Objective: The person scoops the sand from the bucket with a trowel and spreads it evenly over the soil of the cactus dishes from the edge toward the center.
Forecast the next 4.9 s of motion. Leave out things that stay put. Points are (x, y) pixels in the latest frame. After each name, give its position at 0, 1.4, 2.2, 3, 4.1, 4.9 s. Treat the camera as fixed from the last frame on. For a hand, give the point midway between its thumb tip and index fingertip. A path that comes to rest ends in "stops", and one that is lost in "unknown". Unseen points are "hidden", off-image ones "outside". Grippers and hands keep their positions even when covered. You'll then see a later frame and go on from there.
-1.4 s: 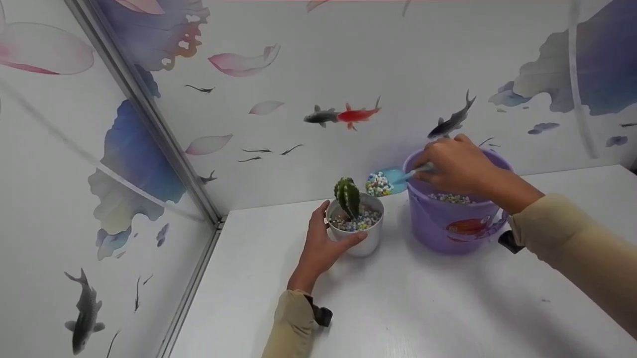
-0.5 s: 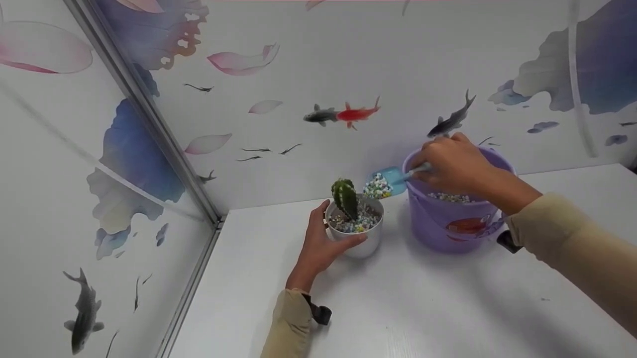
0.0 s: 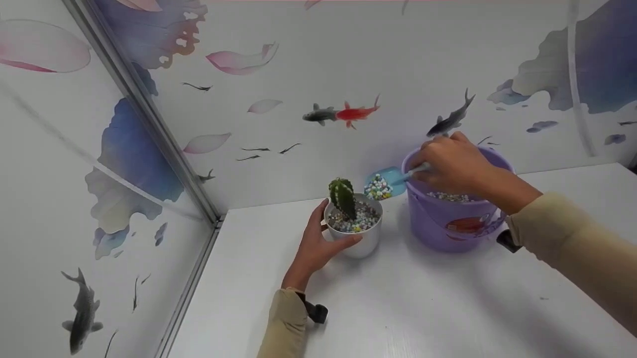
light blue trowel: (395, 180) (395, 182) (394, 181) (391, 179) (385, 176) (382, 174)
right hand: (414, 179) (411, 179) (410, 179) (409, 175) (401, 171) (399, 167)

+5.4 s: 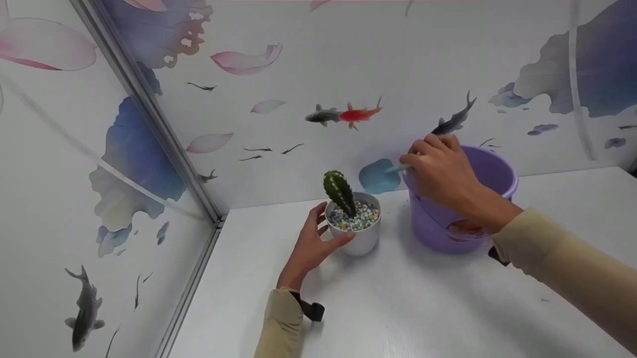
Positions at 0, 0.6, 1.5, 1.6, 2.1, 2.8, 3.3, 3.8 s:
light blue trowel: (389, 173) (425, 155) (460, 183) (462, 185) (466, 192) (458, 196) stops
left hand: (344, 217) (321, 191) (415, 210) (419, 208) (439, 196) (437, 201) stops
right hand: (409, 168) (452, 155) (476, 177) (477, 178) (478, 186) (471, 195) (470, 198) (466, 200)

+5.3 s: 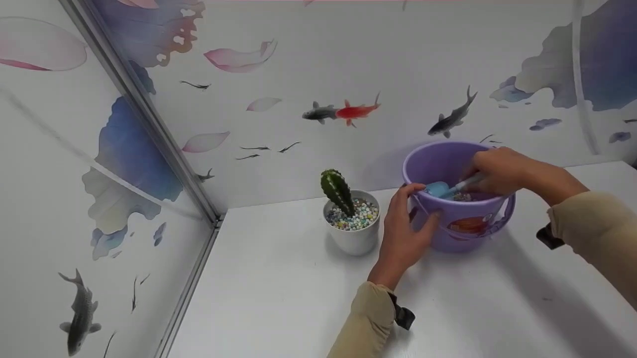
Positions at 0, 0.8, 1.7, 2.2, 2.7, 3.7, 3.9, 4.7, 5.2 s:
light blue trowel: (448, 190) (461, 176) (460, 172) (450, 171) (437, 171) (405, 176) (402, 178) (397, 177) (397, 180)
left hand: (435, 199) (435, 198) (424, 202) (412, 220) (392, 233) (350, 215) stops
right hand: (466, 191) (483, 178) (483, 177) (472, 175) (459, 175) (427, 179) (423, 180) (413, 179) (413, 181)

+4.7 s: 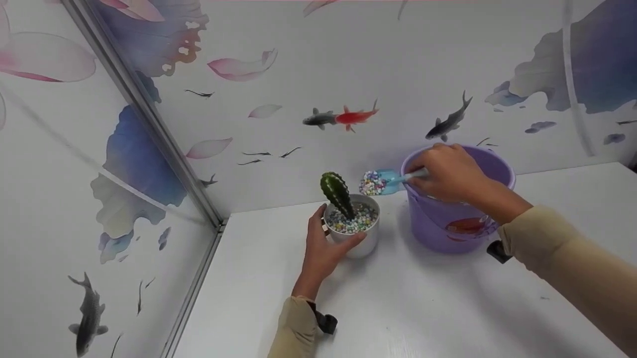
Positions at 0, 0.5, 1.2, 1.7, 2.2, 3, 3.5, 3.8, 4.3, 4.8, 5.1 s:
light blue trowel: (395, 180) (395, 183) (394, 182) (394, 183) (395, 184) (390, 183) (390, 182) (388, 182) (385, 182) (381, 182) (378, 180)
right hand: (411, 182) (411, 183) (411, 182) (412, 184) (411, 185) (410, 182) (407, 180) (407, 180) (407, 178) (401, 176) (398, 176)

